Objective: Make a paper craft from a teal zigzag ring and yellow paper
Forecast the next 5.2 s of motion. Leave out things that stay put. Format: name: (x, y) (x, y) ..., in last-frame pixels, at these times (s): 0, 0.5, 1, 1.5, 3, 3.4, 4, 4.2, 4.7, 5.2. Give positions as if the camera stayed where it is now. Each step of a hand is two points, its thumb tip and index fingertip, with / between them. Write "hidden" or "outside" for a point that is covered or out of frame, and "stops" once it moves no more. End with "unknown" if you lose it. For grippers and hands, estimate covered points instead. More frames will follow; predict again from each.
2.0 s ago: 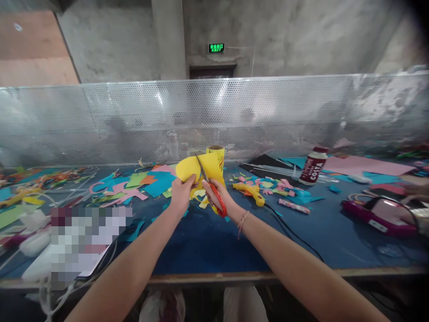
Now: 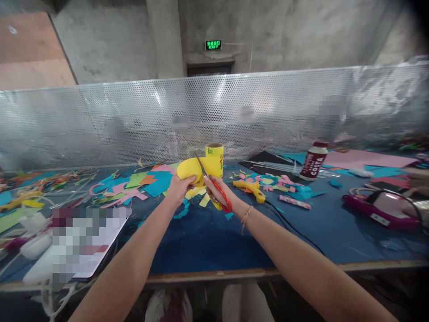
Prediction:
red and yellow scissors: (212, 188) (212, 190) (213, 189) (215, 187) (217, 188) (217, 187) (220, 189) (220, 191) (223, 205) (223, 205)
yellow paper circle: (189, 170) (185, 165) (189, 169) (188, 168) (188, 169) (188, 170) (183, 168) (182, 167) (194, 179) (205, 181)
yellow paper sheet: (212, 168) (206, 171) (211, 171) (210, 171) (195, 191) stops
left hand: (198, 176)/(196, 172) (190, 168)/(189, 167) (195, 172)/(193, 171) (196, 172)/(194, 173) (194, 175)/(192, 176) (194, 178)/(192, 176) (188, 174)/(187, 170) (183, 171)/(184, 168) (196, 185)/(196, 182) (176, 199)/(175, 191)
right hand: (203, 178)/(208, 186) (201, 180)/(208, 188) (202, 178)/(206, 187) (202, 180)/(208, 185) (204, 176)/(208, 185) (203, 179)/(210, 186) (205, 181)/(211, 187) (215, 188)/(218, 184) (204, 183)/(205, 180) (210, 183)/(209, 178)

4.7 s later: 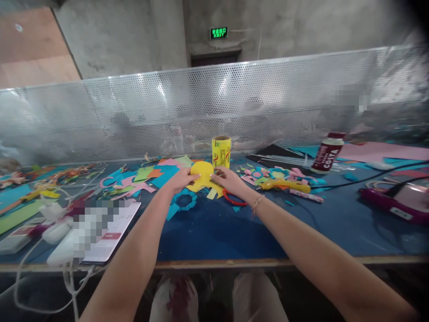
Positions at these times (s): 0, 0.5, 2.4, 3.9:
red and yellow scissors: (231, 198) (231, 198) (229, 182) hidden
yellow paper circle: (202, 172) (213, 174) (202, 173) (189, 158)
teal zigzag paper ring: (184, 200) (184, 200) (202, 173) (216, 210)
left hand: (204, 178)/(204, 175) (184, 192)/(182, 184) (199, 174)/(196, 170) (195, 159)/(194, 155)
right hand: (212, 176)/(213, 174) (218, 176)/(217, 171) (230, 183)/(231, 178) unknown

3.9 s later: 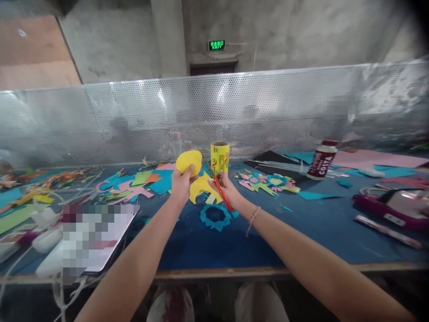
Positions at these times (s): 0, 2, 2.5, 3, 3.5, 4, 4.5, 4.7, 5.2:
red and yellow scissors: hidden hidden (222, 189) (221, 189) (222, 187) (223, 190) (225, 186) (230, 196) (235, 201)
yellow paper circle: (189, 163) (193, 167) (192, 168) (192, 166) (191, 166) (190, 166) (196, 168) (200, 174) (213, 180)
left hand: (195, 164)/(193, 160) (201, 168)/(198, 167) (199, 168)/(196, 165) (198, 166)/(194, 164) (196, 166)/(193, 164) (196, 166)/(192, 164) (200, 168)/(197, 168) (203, 174)/(200, 175) (218, 193)/(215, 190)

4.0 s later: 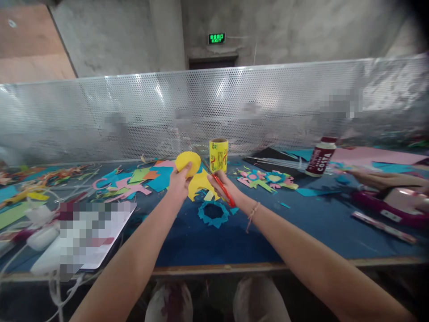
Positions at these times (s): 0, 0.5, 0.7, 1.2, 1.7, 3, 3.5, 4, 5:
red and yellow scissors: (221, 187) (223, 183) (228, 192) (233, 198) stops
yellow paper circle: (188, 163) (194, 165) (198, 171) (211, 177) (216, 174) (219, 171) (218, 167) (217, 171) (230, 193)
teal zigzag paper ring: (213, 213) (213, 213) (213, 213) (213, 213) (215, 216) (209, 186) (202, 184) (201, 183) (207, 181)
left hand: (193, 163)/(189, 161) (198, 165)/(195, 164) (200, 171)/(198, 172) (216, 190)/(213, 187) (213, 212)/(214, 202) (206, 178)/(201, 173) (199, 171)/(196, 168) (199, 173)/(194, 170) (209, 179)/(204, 173)
right hand: (206, 177)/(214, 181) (212, 178)/(218, 177) (226, 191)/(229, 189) (216, 176)/(217, 176) (221, 172)/(222, 173) (223, 173)/(223, 170) (225, 164)/(226, 164) (221, 168)/(223, 168) (212, 178)/(216, 184)

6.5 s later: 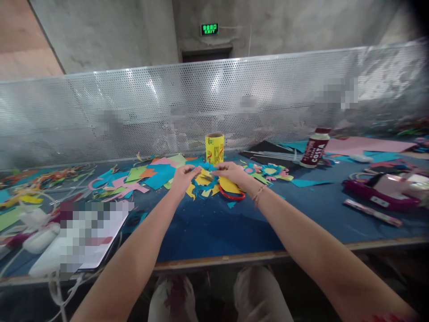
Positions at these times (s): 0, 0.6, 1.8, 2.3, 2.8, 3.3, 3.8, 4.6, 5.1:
teal zigzag paper ring: (204, 168) (203, 173) (202, 173) (211, 161) (203, 168) (207, 166) (211, 161) (211, 157) (211, 157)
left hand: (201, 167)/(200, 172) (204, 169)/(199, 165) (194, 163)/(193, 166) unknown
right hand: (210, 174)/(214, 174) (209, 181)/(216, 181) (207, 179)/(210, 179) (214, 166)/(217, 165) (205, 176)/(215, 177) (212, 171)/(220, 172) (216, 166)/(222, 167) (216, 164)/(220, 164) (217, 164)/(220, 163)

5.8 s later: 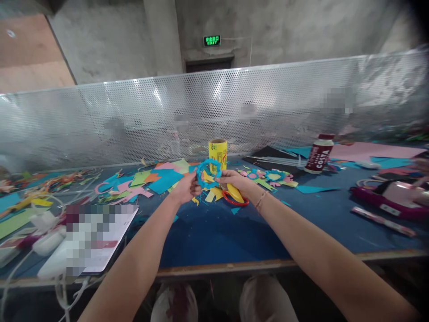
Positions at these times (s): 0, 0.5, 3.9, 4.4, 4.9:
yellow paper circle: (235, 192) (236, 193) hidden hidden (353, 200)
teal zigzag paper ring: (208, 174) (206, 178) (206, 212) (206, 212) hidden
yellow hot glue gun: hidden (379, 162) hidden hidden (289, 158)

